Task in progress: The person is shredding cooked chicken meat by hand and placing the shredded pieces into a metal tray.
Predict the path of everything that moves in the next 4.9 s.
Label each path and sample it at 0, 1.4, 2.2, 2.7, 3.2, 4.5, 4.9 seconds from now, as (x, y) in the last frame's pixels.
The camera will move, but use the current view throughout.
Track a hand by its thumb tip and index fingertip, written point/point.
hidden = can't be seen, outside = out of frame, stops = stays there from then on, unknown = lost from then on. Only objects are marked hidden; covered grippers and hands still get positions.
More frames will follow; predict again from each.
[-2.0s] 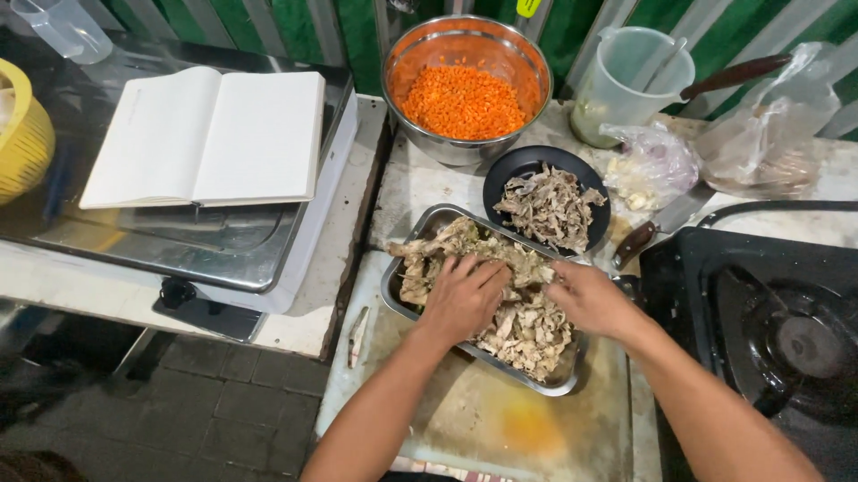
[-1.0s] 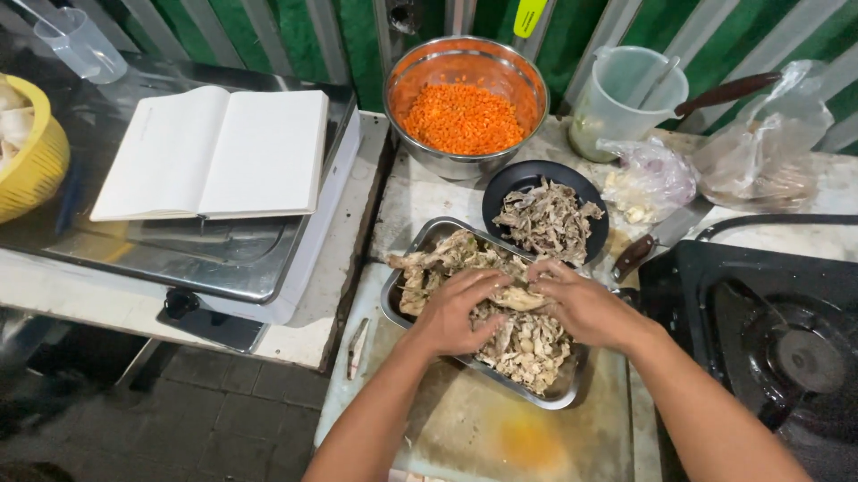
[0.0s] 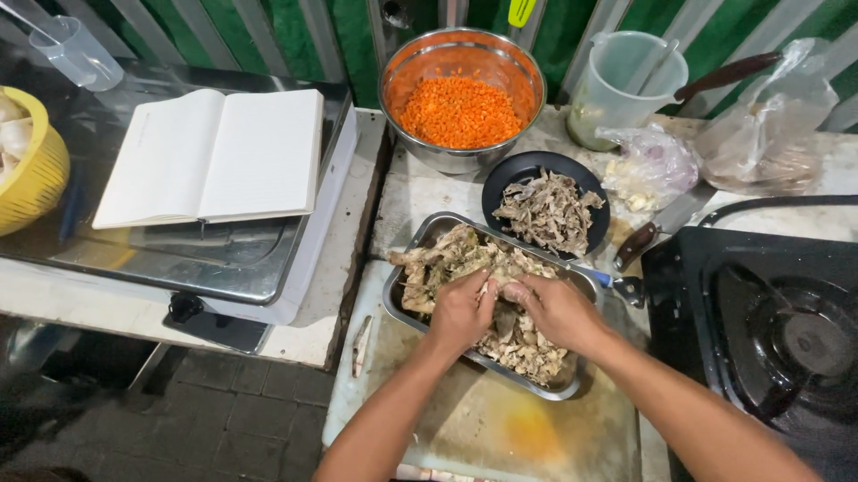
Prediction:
left hand: (499, 286)/(495, 271) (511, 305)/(510, 285) (516, 303)/(511, 282) (502, 299)/(494, 272) (498, 283)/(502, 277) (508, 303)/(509, 290) (505, 304)/(512, 285)
right hand: (512, 298)/(513, 291) (529, 310)/(514, 293) (511, 299)/(516, 287) (510, 294)/(514, 286) (508, 298)/(506, 288) (511, 295)/(506, 286) (515, 302)/(513, 285)

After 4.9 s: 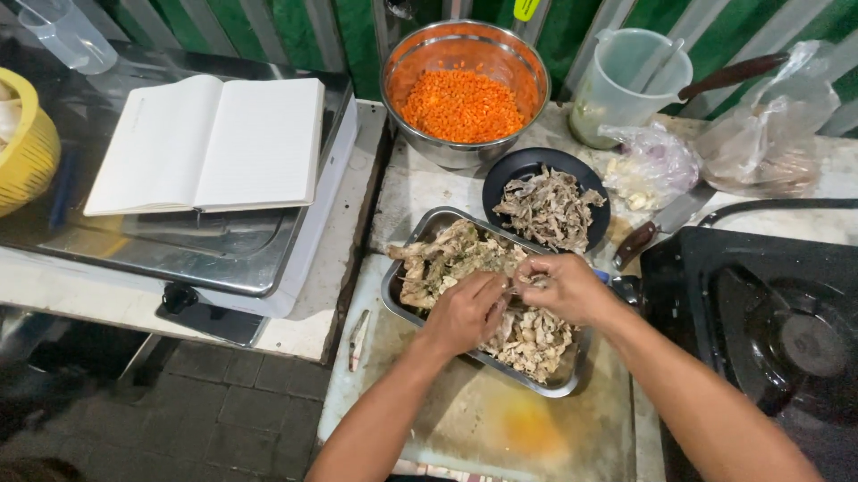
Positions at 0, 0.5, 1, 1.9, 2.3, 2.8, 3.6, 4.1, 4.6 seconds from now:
slender chicken bone piece: (517, 283) (526, 278) (522, 273) (512, 274) (510, 275) (504, 274) (498, 286) (509, 267) (516, 266)
left hand: (505, 301)/(512, 282) (495, 293)/(495, 288) (492, 286)/(494, 272) (508, 291)/(514, 290) (496, 284)/(507, 290) (496, 284)/(498, 272) (505, 287)/(507, 291) (493, 277)/(486, 267) (494, 281)/(495, 274)
right hand: (515, 299)/(513, 282) (535, 292)/(532, 286) (534, 303)/(526, 270) (516, 271)/(519, 292) (532, 265)/(523, 274) (508, 292)/(513, 271) (505, 294)/(511, 295) (523, 287)/(525, 273) (514, 273)/(515, 267)

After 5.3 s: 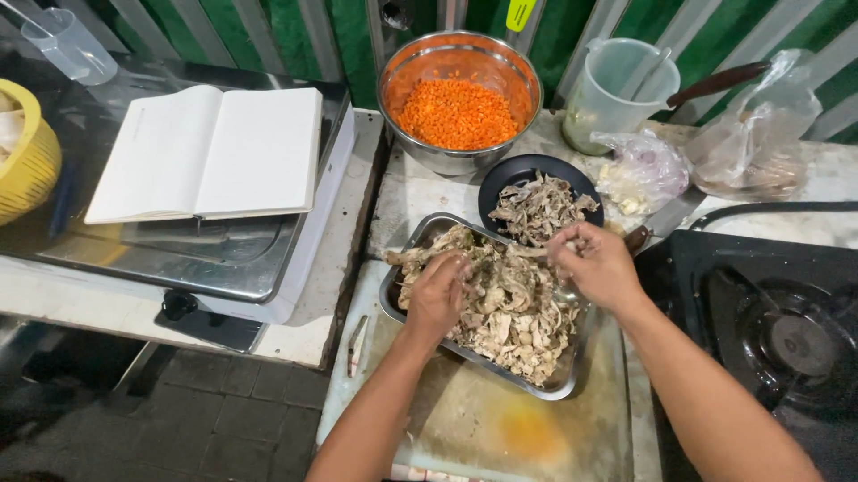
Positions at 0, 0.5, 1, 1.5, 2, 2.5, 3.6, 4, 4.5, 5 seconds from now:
slender chicken bone piece: (532, 252) (566, 220) (535, 238) stops
ragged cooked chicken piece: hidden hidden hidden (516, 288) (515, 291) (491, 276) (488, 278) (486, 277) (493, 282) (492, 274)
left hand: (460, 270)/(467, 253) (481, 289)/(490, 278) (486, 296)/(486, 279) (505, 310)/(499, 285) (511, 304)/(511, 289) (465, 272)/(474, 273) (467, 285)/(472, 273) (479, 288)/(487, 269) (481, 297)/(490, 279) (468, 284)/(463, 267)
right hand: (553, 252)/(556, 244) (575, 221)/(582, 210) (542, 260)/(540, 250) (521, 304)/(517, 279) (511, 313)/(513, 274) (505, 294)/(499, 267) (511, 288)/(510, 269) (494, 299)/(499, 279) (504, 307)/(504, 291) (531, 293)/(532, 273)

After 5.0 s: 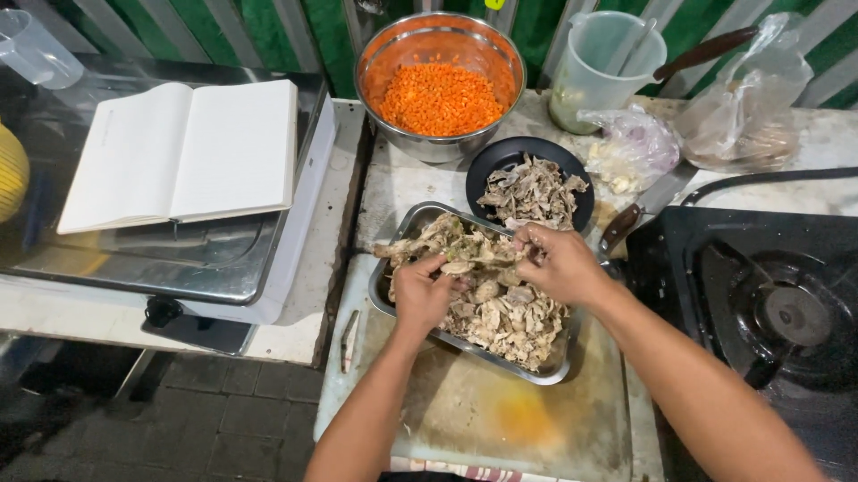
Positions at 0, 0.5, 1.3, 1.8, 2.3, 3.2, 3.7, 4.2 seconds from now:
ragged cooked chicken piece: (480, 262) (500, 261) (475, 270) (489, 272) (492, 275) (493, 270) hidden hidden
left hand: (456, 275)/(450, 257) (473, 284)/(487, 252) (455, 269)/(463, 257) (476, 276)/(480, 270) (481, 274)/(474, 286) (477, 265)/(476, 251) (470, 272)/(476, 245) (489, 273)/(487, 247)
right hand: (520, 279)/(520, 259) (527, 249)/(520, 238) (495, 271)/(492, 265) (530, 267)/(501, 248) (512, 270)/(494, 261) (510, 292)/(510, 259) (525, 280)/(504, 238) (505, 292)/(494, 245)

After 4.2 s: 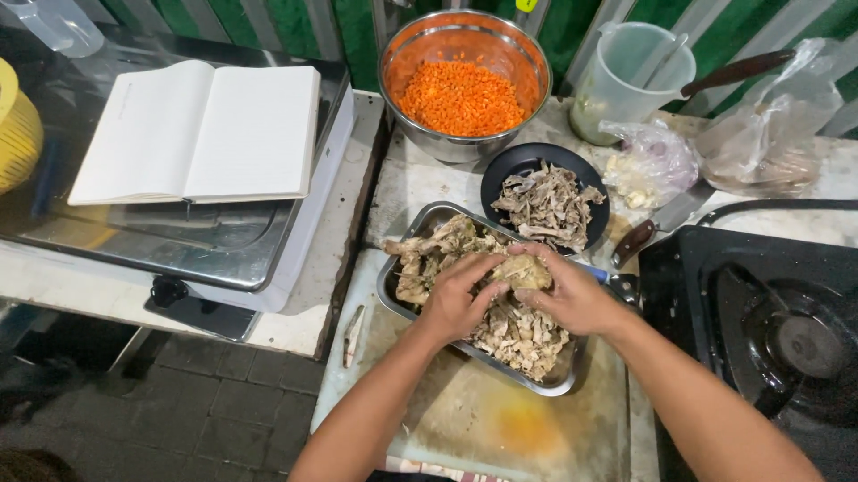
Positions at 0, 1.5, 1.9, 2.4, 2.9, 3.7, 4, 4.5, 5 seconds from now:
chicken chunk with yellowish skin: (520, 273) (520, 273) (501, 280) (499, 281) (502, 293) (502, 280) (497, 274) (482, 266) (498, 268)
left hand: (504, 279)/(504, 253) (503, 278)/(502, 258) (503, 292)/(498, 260) (496, 289)/(499, 268) (503, 309)/(505, 297) (496, 292)/(506, 270) (479, 274)/(491, 244) (459, 266)/(462, 240) (476, 276)/(490, 244)
right hand: (520, 300)/(511, 252) (528, 298)/(523, 255) (520, 302)/(508, 262) (509, 309)/(506, 276) (508, 314)/(505, 299) (528, 293)/(528, 284) (530, 293)/(533, 287) (513, 279)/(520, 279) (512, 273)/(511, 272)

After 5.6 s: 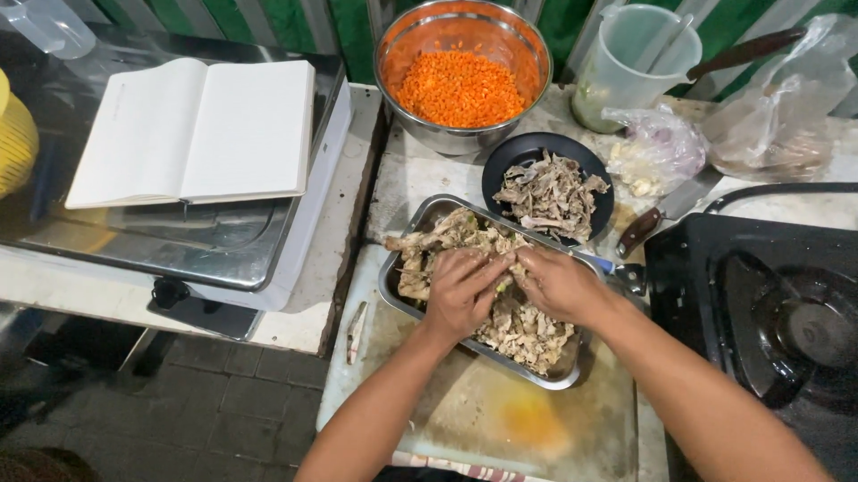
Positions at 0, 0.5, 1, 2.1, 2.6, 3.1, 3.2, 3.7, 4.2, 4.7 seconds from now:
chicken chunk with yellowish skin: (503, 277) (502, 287) (497, 279) (497, 268) (487, 272) (489, 280) (480, 273) (490, 273) (498, 281) (500, 273)
left hand: (497, 275)/(507, 260) (504, 286)/(497, 277) (496, 279)/(496, 273) (484, 262)/(493, 251) (486, 263)/(494, 251) (487, 266)/(494, 264) (477, 261)/(485, 263) (484, 270)/(487, 251) (499, 273)/(503, 267) (488, 275)/(497, 261)
right hand: (518, 280)/(512, 264) (518, 291)/(516, 284) (499, 292)/(499, 272) (530, 268)/(531, 244) (554, 241)/(551, 228) (507, 288)/(500, 270) (506, 279)/(503, 269) (512, 281)/(514, 264) (510, 282)/(506, 272) (532, 289)/(526, 272)

